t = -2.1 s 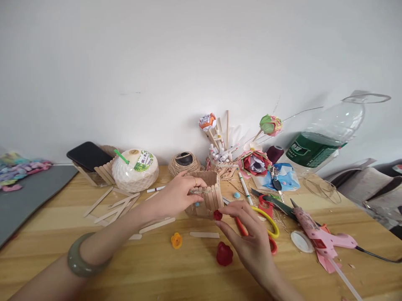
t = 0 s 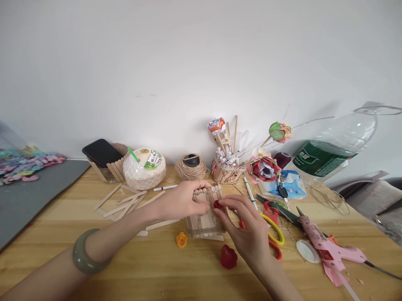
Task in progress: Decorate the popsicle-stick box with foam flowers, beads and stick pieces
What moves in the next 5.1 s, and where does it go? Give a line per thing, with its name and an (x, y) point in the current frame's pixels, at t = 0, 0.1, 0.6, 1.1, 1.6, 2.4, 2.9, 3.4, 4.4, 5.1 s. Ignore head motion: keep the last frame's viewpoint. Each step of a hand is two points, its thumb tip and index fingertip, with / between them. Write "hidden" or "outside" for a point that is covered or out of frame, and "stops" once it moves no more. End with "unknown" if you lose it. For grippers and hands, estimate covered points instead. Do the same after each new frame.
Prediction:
popsicle-stick box: (205, 212) (205, 212) (205, 212) (205, 211) (207, 211) (206, 207) (207, 204) (207, 210) (209, 201) (211, 193)
small red foam flower: (217, 205) (217, 205) (215, 210) (217, 208) (220, 207) (219, 206) (223, 204) (221, 207) (229, 208) (229, 214)
left hand: (208, 206)/(216, 190) (208, 199)/(217, 192) (207, 196)/(218, 192) (216, 210)/(217, 190) (207, 212)/(220, 185) (206, 203)/(218, 182) (204, 198)/(218, 179) (207, 205)/(220, 186) (201, 202)/(219, 188) (211, 213)/(223, 201)
right hand: (219, 209)/(218, 204) (219, 210)/(217, 205) (220, 214)/(216, 211) (219, 214)/(216, 206) (223, 212)/(220, 206) (221, 210)/(220, 197) (223, 208)/(220, 199) (223, 210)/(220, 195) (228, 213)/(227, 205) (229, 217)/(229, 215)

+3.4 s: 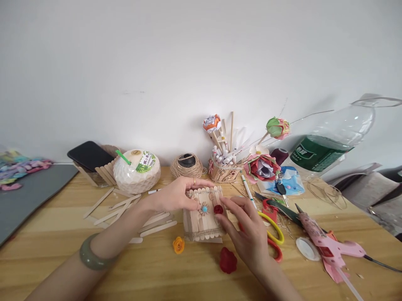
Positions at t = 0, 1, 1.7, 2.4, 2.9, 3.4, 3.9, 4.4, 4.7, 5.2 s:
popsicle-stick box: (203, 214) (205, 204) (207, 194) (204, 188) (204, 188) (204, 188) (204, 194) (213, 221) (215, 220) (215, 225)
small red foam flower: (218, 210) (227, 210) (227, 217) (227, 223) (227, 221) (226, 222) (226, 214) (229, 218) (233, 217) (230, 215)
left hand: (204, 208)/(217, 187) (197, 205)/(216, 189) (208, 216)/(220, 203) (227, 227)/(229, 222) (225, 220)/(226, 220) (221, 214)/(225, 218) (206, 206)/(211, 204) (209, 219)/(219, 211) (211, 219)/(218, 212) (213, 216)/(217, 214)
right hand: (220, 213)/(217, 198) (226, 216)/(224, 207) (227, 220)/(227, 218) (230, 221)/(224, 222) (224, 226)/(225, 216) (224, 229)/(226, 221) (226, 219)/(224, 211) (226, 223)/(228, 214) (230, 221)/(234, 213) (224, 220)/(231, 217)

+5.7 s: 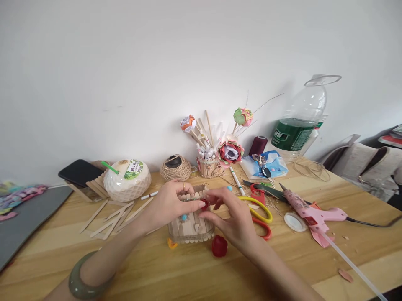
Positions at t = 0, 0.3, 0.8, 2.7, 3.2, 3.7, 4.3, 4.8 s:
popsicle-stick box: (191, 218) (191, 220) (193, 195) (182, 199) (182, 195) (181, 204) (181, 203) (179, 198)
small red foam flower: (205, 204) (205, 204) (217, 192) hidden hidden hidden hidden hidden
orange foam flower: (171, 244) (171, 244) (171, 244) (171, 244) (185, 216) (198, 197) (197, 198) (216, 199)
left hand: (204, 202)/(190, 206) (198, 190)/(187, 205) (195, 201)/(193, 199) (170, 201)/(179, 197) (175, 204)/(169, 204) (177, 206)/(173, 202) (172, 208)/(172, 201) (169, 204)/(168, 199)
right hand: (200, 213)/(203, 200) (204, 210)/(202, 201) (214, 197)/(211, 192) (206, 212)/(201, 212) (184, 225)/(181, 213) (193, 203)/(193, 191) (192, 204)/(192, 193) (221, 205)/(215, 200)

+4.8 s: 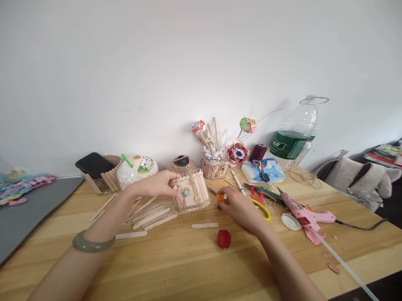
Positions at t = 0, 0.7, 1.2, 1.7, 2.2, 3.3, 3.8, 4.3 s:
large red foam flower: (224, 239) (220, 240) (234, 203) (237, 173) (233, 177) stops
orange foam flower: (220, 197) (224, 236) (237, 201) (241, 171) hidden (242, 183) stops
left hand: (182, 195)/(179, 192) (180, 194)/(181, 190) (181, 195)/(179, 192) (175, 200)/(181, 200) stops
right hand: (225, 203)/(219, 198) (228, 244)/(221, 243) (229, 204)/(231, 205) (236, 174)/(236, 169) (235, 180)/(233, 176) (232, 172)/(233, 168) (237, 168)/(238, 164) (238, 171)/(238, 167)

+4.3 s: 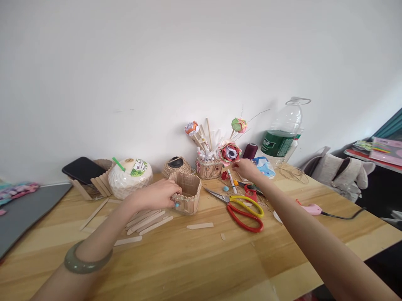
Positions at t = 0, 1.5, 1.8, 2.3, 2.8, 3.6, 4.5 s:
popsicle-stick box: (187, 193) (190, 182) (190, 182) (190, 182) (190, 182) (190, 182) (191, 188)
light blue bead: (225, 188) (217, 190) (213, 199) (213, 204) (210, 197) (213, 206) hidden
left hand: (170, 201)/(175, 202) (194, 182)/(196, 181) (213, 203)/(217, 200) (212, 205)/(218, 209) (212, 200)/(211, 198) (213, 208)/(212, 210) (191, 196)/(192, 200)
right hand: (232, 170)/(232, 166) (220, 192)/(220, 196) (214, 202)/(212, 209) (219, 206)/(217, 216) (221, 196)/(217, 196) (215, 200)/(210, 208) (222, 172)/(223, 168)

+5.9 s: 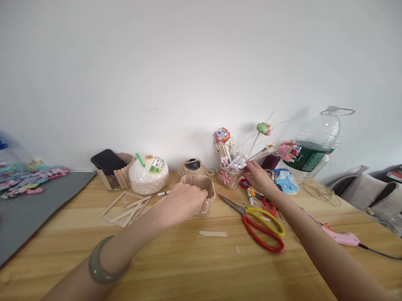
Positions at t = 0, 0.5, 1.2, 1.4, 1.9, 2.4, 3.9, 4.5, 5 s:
popsicle-stick box: (199, 191) (198, 192) (201, 195) (211, 203) (217, 208) (216, 212) (216, 216) (217, 217) (218, 219)
left hand: (195, 198)/(196, 207) (191, 197)/(195, 207) (205, 206)/(206, 207) (211, 196)/(211, 193) (211, 193)/(209, 177) (211, 203)/(198, 191) (218, 218)/(198, 197) (222, 220)/(193, 197) (223, 224)/(192, 198)
right hand: (241, 172)/(241, 168) (238, 173)/(237, 170) (223, 177)/(225, 170) (220, 188)/(218, 183) (221, 213)/(219, 186) (231, 210)/(224, 194) (232, 208)/(235, 207) (225, 205)/(233, 205) (228, 206)/(238, 208)

